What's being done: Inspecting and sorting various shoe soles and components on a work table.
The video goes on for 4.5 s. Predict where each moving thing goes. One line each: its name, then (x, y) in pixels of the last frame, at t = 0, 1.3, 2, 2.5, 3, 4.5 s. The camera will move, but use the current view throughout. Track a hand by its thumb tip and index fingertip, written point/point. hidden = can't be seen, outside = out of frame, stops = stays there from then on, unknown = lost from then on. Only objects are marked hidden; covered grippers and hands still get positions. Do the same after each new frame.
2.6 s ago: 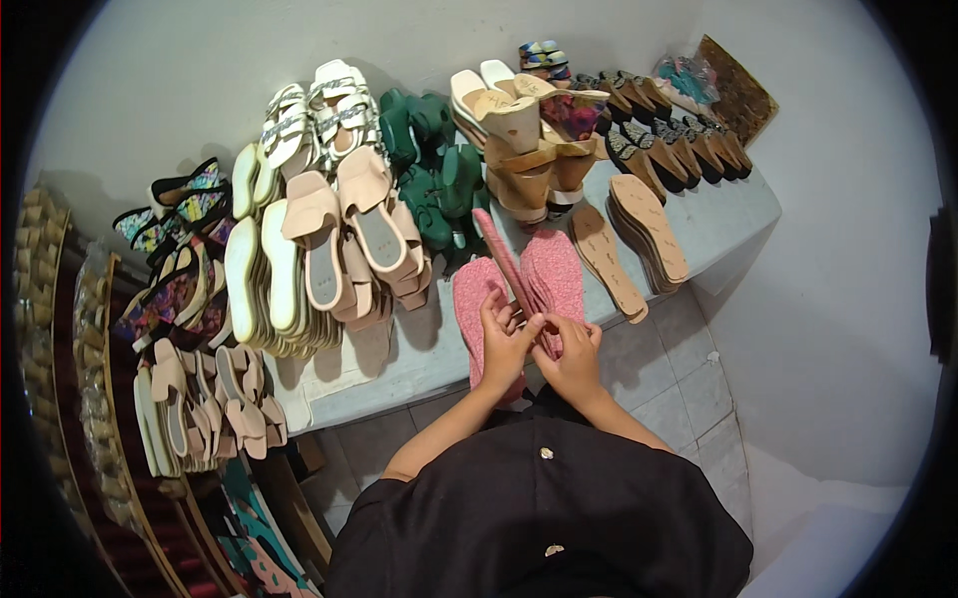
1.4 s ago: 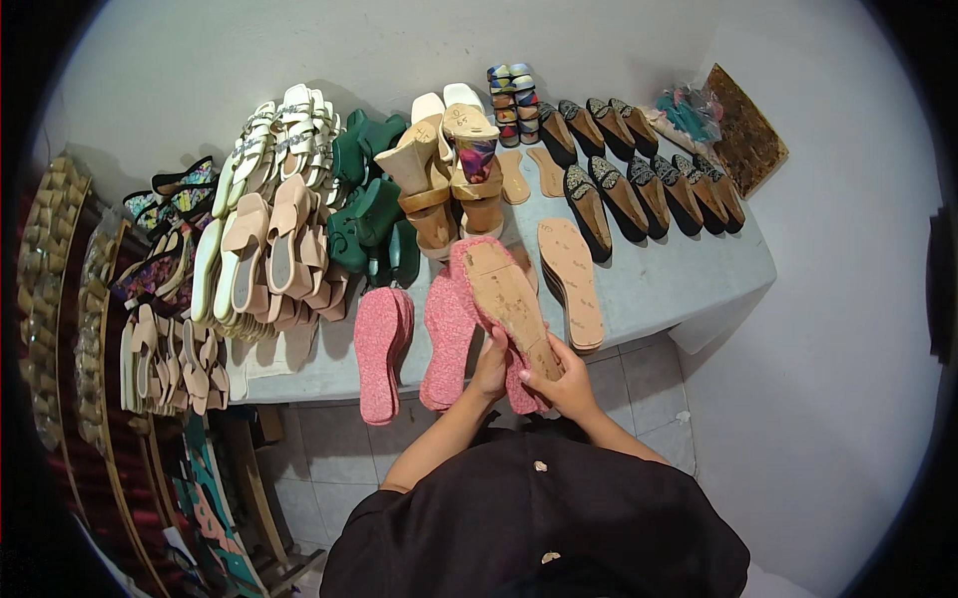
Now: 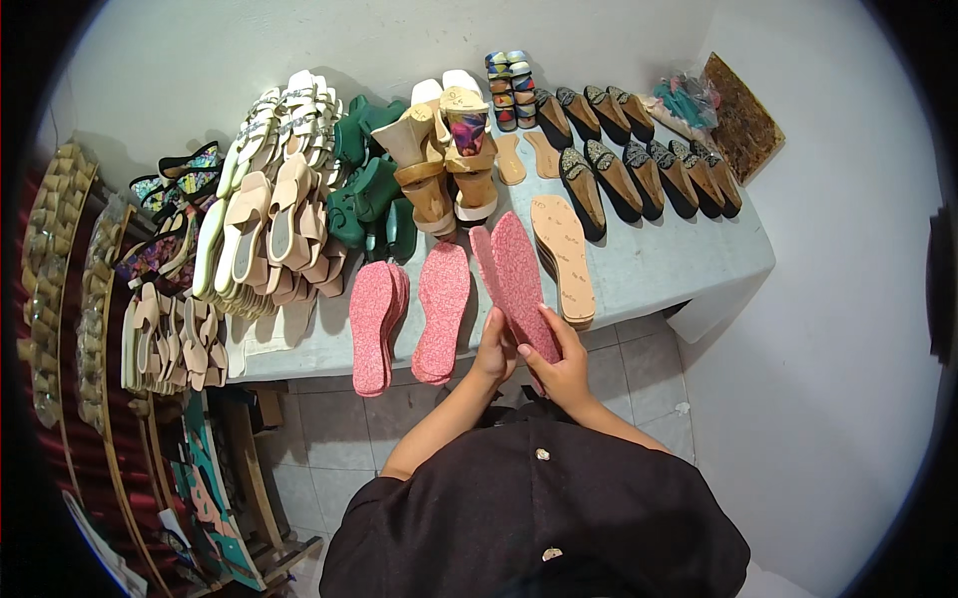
pink patterned insole: (488, 281) (543, 280) (607, 295) (631, 283) (627, 259) (610, 276)
pink patterned insole: (522, 287) (556, 275) hidden hidden hidden hidden
left hand: (491, 308)/(522, 290) (570, 289)/(538, 267) (590, 237)/(580, 225) (493, 254)/(491, 241) (441, 311)/(439, 301) (388, 345)/(369, 324)
right hand: (523, 351)/(545, 309) (560, 346)/(569, 317) (602, 358)/(639, 318) (623, 326)/(653, 302) (618, 300)/(643, 280) (424, 343)/(436, 306)

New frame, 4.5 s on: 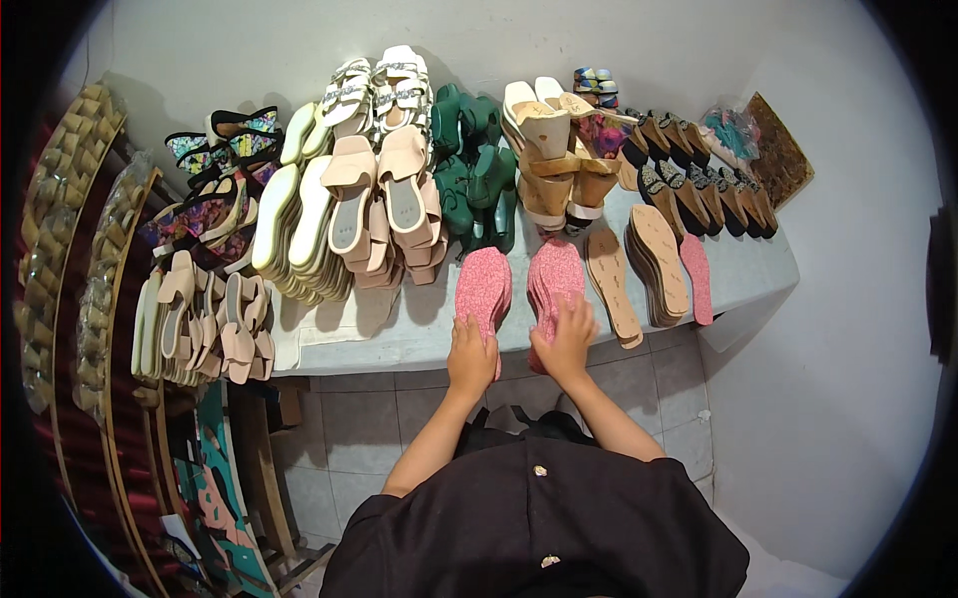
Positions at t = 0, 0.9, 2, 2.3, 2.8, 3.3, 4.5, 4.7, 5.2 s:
pink patterned insole: (481, 299) (467, 307) (511, 284) (514, 280) (525, 278) (513, 276) (518, 286) (532, 296) (532, 289)
pink patterned insole: (555, 292) (555, 292) (559, 298) (567, 294) (591, 306) (599, 307) (585, 296) (557, 286) (554, 285)
left hand: (490, 338)/(466, 316) (466, 329)/(462, 312) (532, 324)/(513, 303) (553, 331)/(514, 293) (551, 337)/(517, 294) (555, 321)/(514, 290) (507, 300)/(543, 307) (532, 319)/(551, 311) (553, 336)/(561, 320)
right hand: (535, 335)/(552, 299) (491, 337)/(484, 318) (554, 324)/(581, 298) (562, 320)/(580, 303) (595, 322)/(592, 309) (606, 329)/(606, 309) (592, 334)/(597, 303) (561, 348)/(567, 312) (556, 367)/(561, 333)

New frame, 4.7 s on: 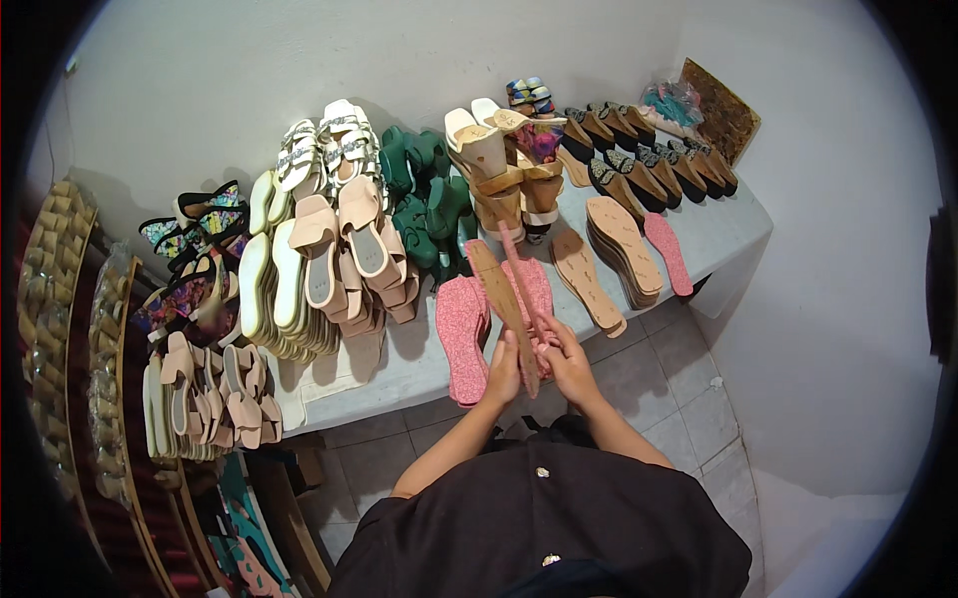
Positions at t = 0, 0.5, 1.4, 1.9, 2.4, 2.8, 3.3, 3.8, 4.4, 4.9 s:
pink patterned insole: (503, 309) (500, 302) (557, 338) (573, 333) (612, 330) (632, 294) (687, 251) (661, 250) stops
left hand: (507, 331)/(526, 320) (530, 342)/(537, 326) (530, 352)/(565, 362) (568, 372)/(567, 370) (597, 368)/(598, 353) (624, 331)/(629, 317) (647, 286)/(642, 267) (567, 289)/(564, 279) (496, 330)/(479, 320) (489, 368)/(442, 345)
right hand: (541, 351)/(539, 317) (541, 370)/(537, 338) (575, 293)/(571, 271) (582, 290)/(593, 281) (640, 312)/(644, 294) (613, 370)/(661, 316) (679, 308)/(709, 270) (662, 294)/(676, 260) (684, 272)/(705, 251) (519, 342)/(530, 303)

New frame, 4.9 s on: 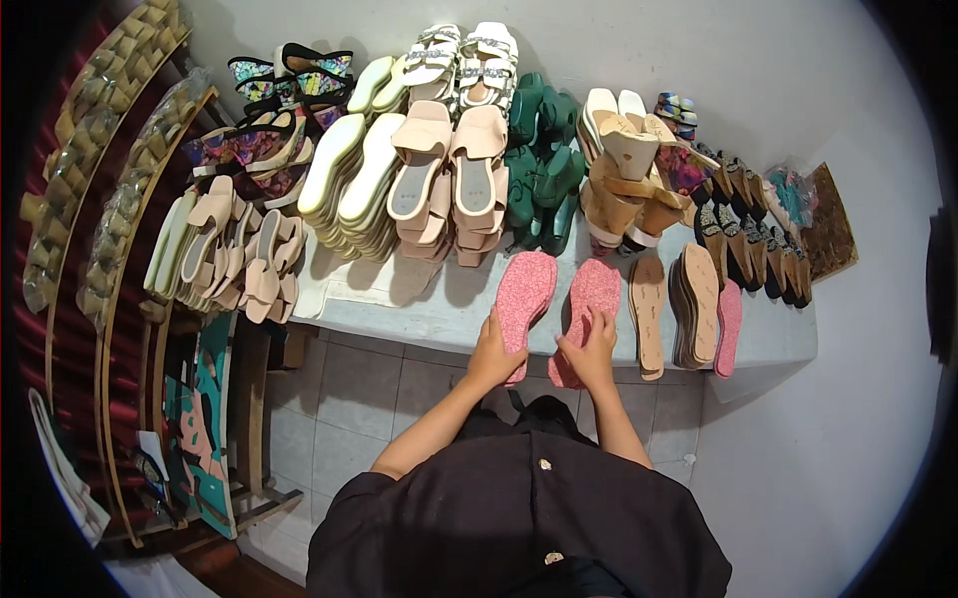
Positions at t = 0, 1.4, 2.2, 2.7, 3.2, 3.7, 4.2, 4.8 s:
pink patterned insole: (519, 306) (519, 306) (518, 311) (470, 282) (495, 322) (535, 302) (560, 295) (572, 307)
left hand: (523, 351)/(491, 307) (523, 366)/(499, 331) (513, 354)/(502, 336) (456, 301)/(467, 290) (486, 334)/(511, 318) (556, 339)/(558, 323) (564, 340)/(572, 318) (575, 363)/(584, 322)
right hand: (565, 342)/(593, 311) (529, 362)/(528, 330) (516, 368)/(526, 327) (512, 366)/(527, 328) (564, 339)/(587, 314) (596, 340)/(613, 323) (586, 361)/(596, 325) (584, 377)/(595, 343)

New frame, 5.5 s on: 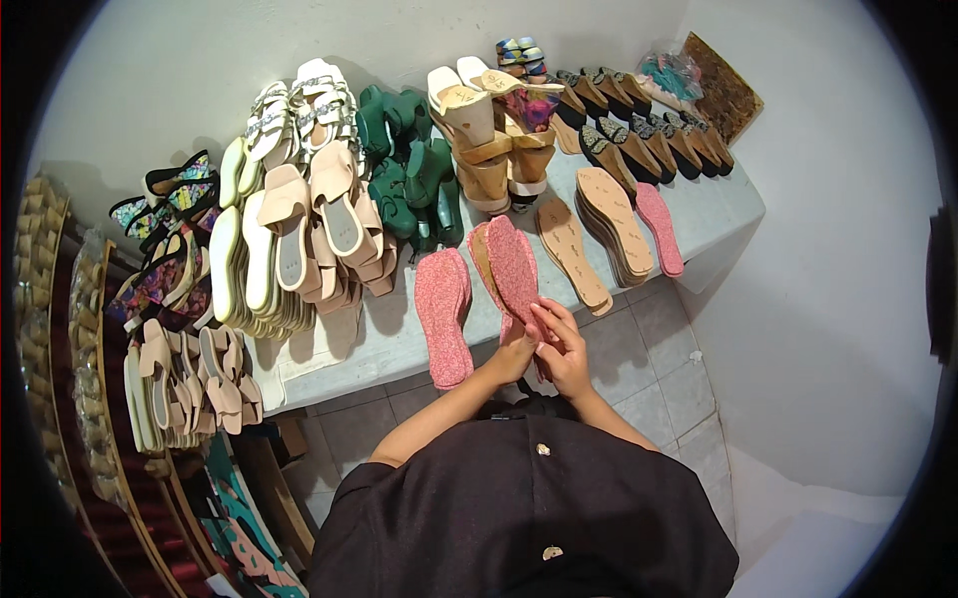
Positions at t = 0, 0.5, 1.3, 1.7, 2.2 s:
pink patterned insole: (488, 275) (547, 298) (581, 338) (603, 341) (592, 245)
pink patterned insole: (516, 277) (561, 293) hidden hidden hidden
left hand: (532, 326)/(546, 319) (550, 340)/(554, 302) (550, 362)/(566, 315) (565, 361)/(588, 317) (635, 276)/(615, 248)

